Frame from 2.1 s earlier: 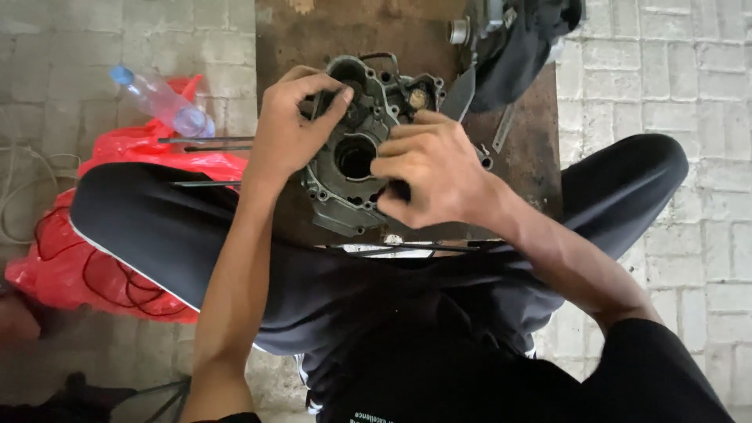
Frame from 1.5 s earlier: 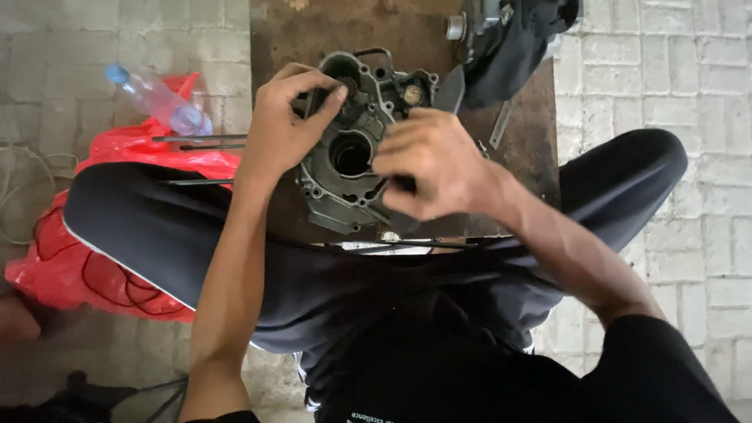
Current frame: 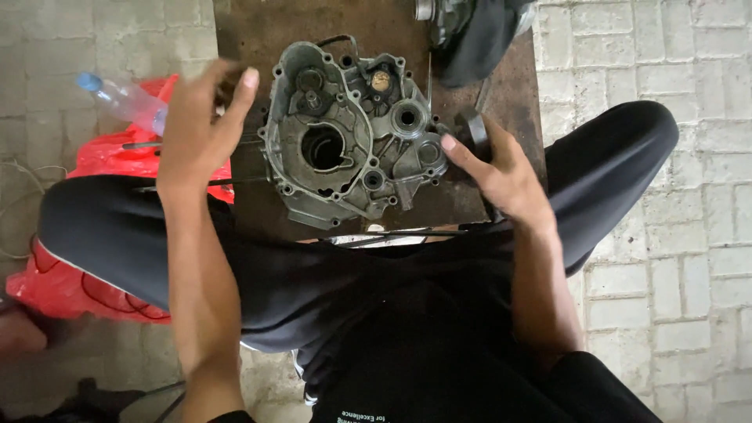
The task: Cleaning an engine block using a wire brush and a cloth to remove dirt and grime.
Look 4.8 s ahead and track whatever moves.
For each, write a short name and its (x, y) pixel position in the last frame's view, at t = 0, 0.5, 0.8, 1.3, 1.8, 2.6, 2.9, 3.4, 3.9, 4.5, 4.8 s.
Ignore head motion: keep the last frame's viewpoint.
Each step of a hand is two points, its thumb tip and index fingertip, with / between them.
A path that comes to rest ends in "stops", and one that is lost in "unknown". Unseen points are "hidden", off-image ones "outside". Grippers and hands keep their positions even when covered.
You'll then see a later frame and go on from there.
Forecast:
grey metal engine crankcase: (348, 134) (339, 139) (309, 115) (301, 107) (303, 107) (303, 107) (303, 107) (303, 107) (317, 103) (318, 111) (317, 109)
grey-handled wire brush: (481, 153) (468, 133) (430, 74) (421, 50) (436, 104) (435, 106) (444, 106) (445, 95) (422, 87) (416, 110) (421, 113)
left hand: (255, 79)/(246, 83) (263, 104)/(260, 133) (239, 129)/(226, 115) (233, 128)/(209, 105) (267, 206)/(207, 109) (235, 219)/(198, 137) (234, 218)/(203, 153) (260, 206)/(204, 135) (252, 99)/(207, 58) (248, 120)/(212, 58) (247, 123)/(213, 62)
right hand: (448, 143)/(462, 154) (436, 114)/(455, 155) (395, 59)/(413, 95) (393, 31)/(407, 57) (422, 67)/(409, 72) (446, 58)/(428, 68) (464, 58)/(449, 66) (469, 55)/(458, 56) (412, 69)/(419, 75) (389, 102)/(401, 107) (393, 107)/(407, 112)

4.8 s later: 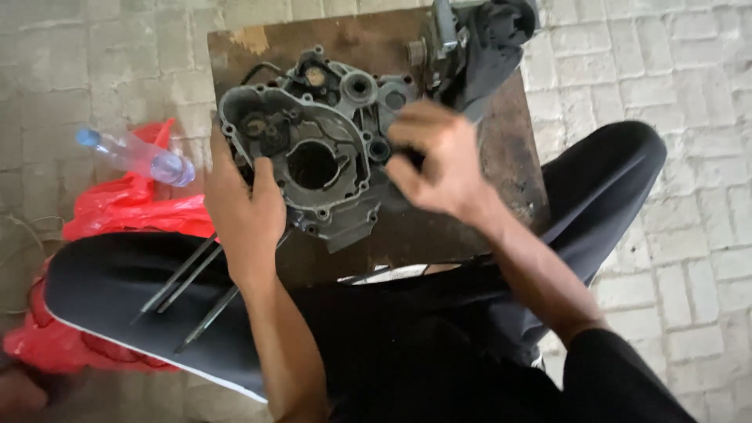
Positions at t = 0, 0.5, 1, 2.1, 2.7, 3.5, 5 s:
grey-handled wire brush: (430, 150) (432, 155) (446, 125) (431, 130) (460, 112) (432, 155) (474, 158)
right hand: (402, 146)/(416, 150) (403, 147)/(419, 154) (422, 121)/(442, 137) (397, 143)/(412, 149) (422, 122)/(431, 131) (407, 149)/(425, 148) (449, 110)/(459, 145)

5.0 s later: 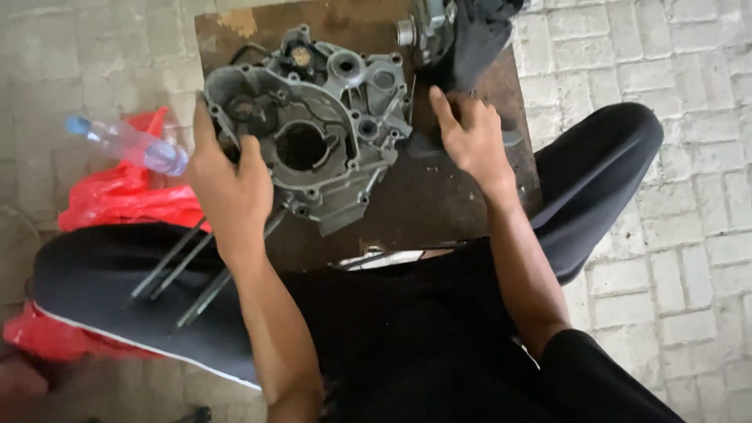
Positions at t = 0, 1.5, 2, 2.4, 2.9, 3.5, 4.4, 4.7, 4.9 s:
grey metal engine crankcase: (314, 129) (303, 131) stops
dark cloth: (476, 42) (394, 117) (394, 117) (440, 122) (394, 122) (424, 140) (379, 121) (476, 113) (503, 115)
left hand: (245, 143)/(205, 88) (235, 157)/(198, 99) stops
right hand: (435, 93)/(446, 129) (380, 135)/(375, 118) (386, 134)/(381, 125) (461, 108)/(458, 110) (378, 152)/(376, 139) (450, 138)/(442, 119) (404, 160)/(392, 142) (543, 99)/(513, 64) (503, 108)/(524, 64)

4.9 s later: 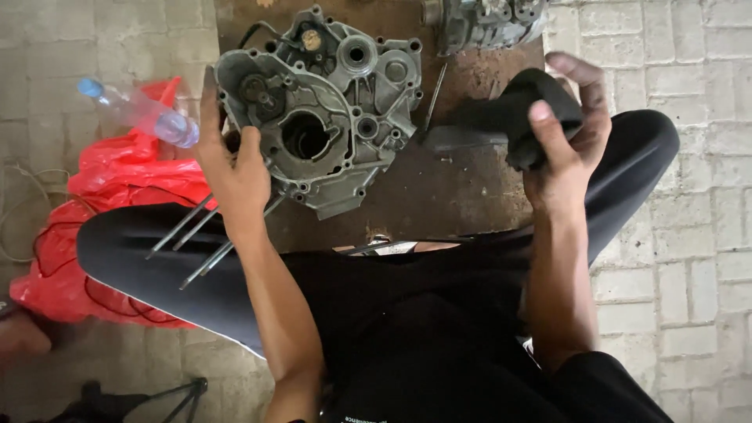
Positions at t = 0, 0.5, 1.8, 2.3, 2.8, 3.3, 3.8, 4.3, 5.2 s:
dark cloth: (526, 115) (428, 61) (431, 95) (440, 91) (400, 166) (395, 163) (374, 181) (386, 180) (394, 179)
left hand: (251, 136)/(219, 79) (248, 132)/(213, 72) (253, 144)/(217, 81) (256, 146)/(219, 85) (259, 145)/(222, 86) (259, 144)/(223, 92) stops
right hand: (526, 107)/(552, 63) (419, 106)/(427, 14) (440, 73)/(439, 57) (424, 124)/(438, 70) (376, 242)/(349, 202) (391, 240)/(354, 214) (357, 252)/(314, 219) (380, 253)/(337, 216) (371, 247)/(356, 213)

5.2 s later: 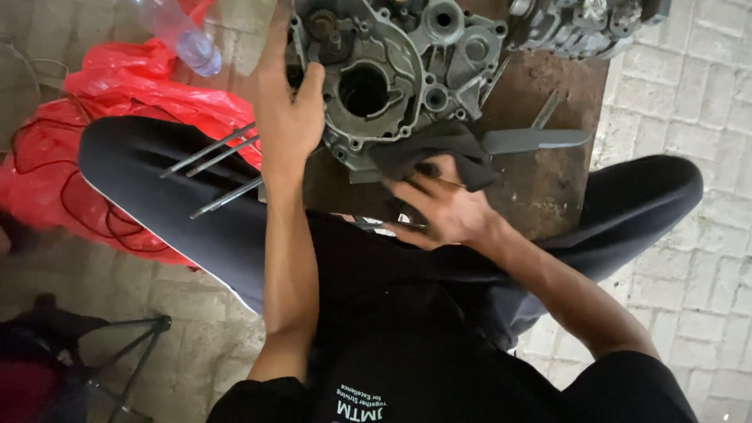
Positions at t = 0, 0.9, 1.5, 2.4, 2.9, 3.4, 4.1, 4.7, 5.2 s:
dark cloth: (437, 155) (477, 189) (501, 168) (426, 177) (426, 182) (424, 179) (436, 189) (423, 188) (445, 185)
right hand: (392, 220)/(388, 180) (495, 202)/(496, 180) (508, 182)/(534, 141) (429, 185)/(425, 171) (436, 177)/(432, 163) (434, 175)/(426, 161) (440, 194)/(445, 169) (420, 211)/(439, 157) (442, 205)/(454, 155)

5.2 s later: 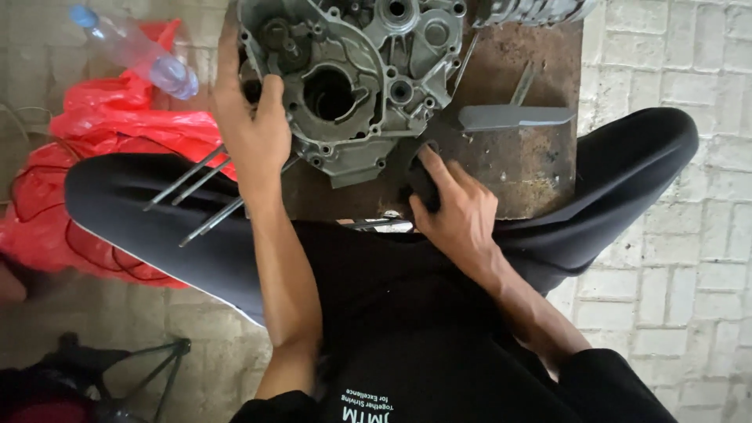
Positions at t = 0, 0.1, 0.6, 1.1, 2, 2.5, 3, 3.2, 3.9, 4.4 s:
dark cloth: (421, 179) (425, 181) (429, 153) (425, 158) (410, 159) (411, 157) (405, 161) (404, 163) (411, 155) (414, 150)
left hand: (272, 91)/(240, 17) (274, 92)/(242, 16) (267, 85)/(235, 5) (279, 82)/(237, 26) (277, 83)/(241, 21) (274, 81)/(237, 20) (275, 76)/(237, 19) (275, 75)/(240, 22) (270, 82)/(239, 9) (269, 87)/(239, 4)
right hand: (421, 199)/(425, 148) (426, 196)/(429, 148) (429, 159)/(437, 141) (412, 145)/(447, 134) (402, 139)/(409, 115) (401, 146)/(408, 111) (401, 147)/(410, 110) (401, 142)/(409, 106) (398, 146)/(410, 111) (409, 144)/(421, 116)

